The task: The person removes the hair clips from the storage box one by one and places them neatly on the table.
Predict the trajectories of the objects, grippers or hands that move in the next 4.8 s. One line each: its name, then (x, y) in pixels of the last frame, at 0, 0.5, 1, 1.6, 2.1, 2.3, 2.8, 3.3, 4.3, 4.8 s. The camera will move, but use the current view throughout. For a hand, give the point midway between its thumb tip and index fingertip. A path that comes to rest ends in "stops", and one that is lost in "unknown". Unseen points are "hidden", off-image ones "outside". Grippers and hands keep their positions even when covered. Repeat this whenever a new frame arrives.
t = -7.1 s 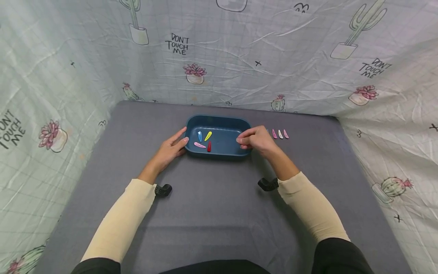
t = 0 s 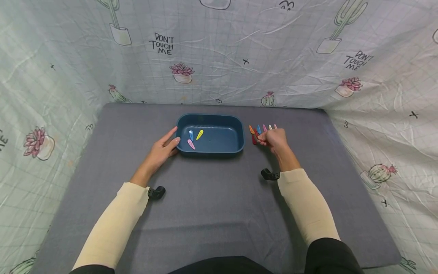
right hand: (258, 137) (260, 141) (261, 141) (252, 131) (230, 129) (222, 131) (207, 130) (199, 131) (199, 134) (201, 137)

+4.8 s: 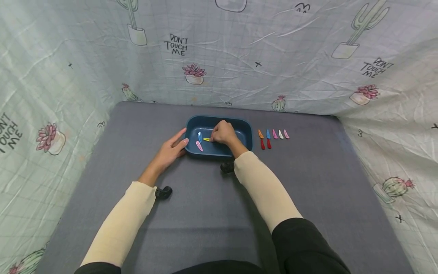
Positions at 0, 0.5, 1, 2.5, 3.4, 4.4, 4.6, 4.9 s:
yellow hair clip: (207, 139) (211, 137) (216, 134) (234, 135) (254, 135) (273, 138) stops
right hand: (210, 139) (214, 137) (219, 135) (237, 136) (256, 136) (275, 139) stops

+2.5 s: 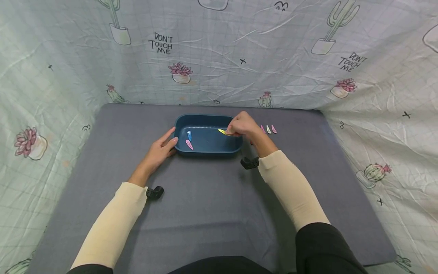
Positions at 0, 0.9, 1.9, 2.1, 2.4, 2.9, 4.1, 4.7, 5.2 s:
yellow hair clip: (222, 132) (242, 131) (261, 133) (263, 133) (263, 134) (264, 136) stops
right hand: (225, 132) (244, 132) (263, 135) (265, 136) (265, 137) (265, 137) (268, 136) (247, 129) (228, 127)

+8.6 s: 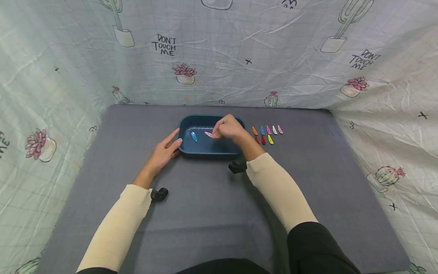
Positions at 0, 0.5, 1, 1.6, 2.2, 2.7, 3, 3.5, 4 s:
pink hair clip: (209, 135) (225, 131) (243, 129) (258, 129) (269, 130) (276, 133) (278, 135) stops
right hand: (214, 136) (227, 132) (244, 131) (260, 130) (269, 131) (276, 132) (279, 136) stops

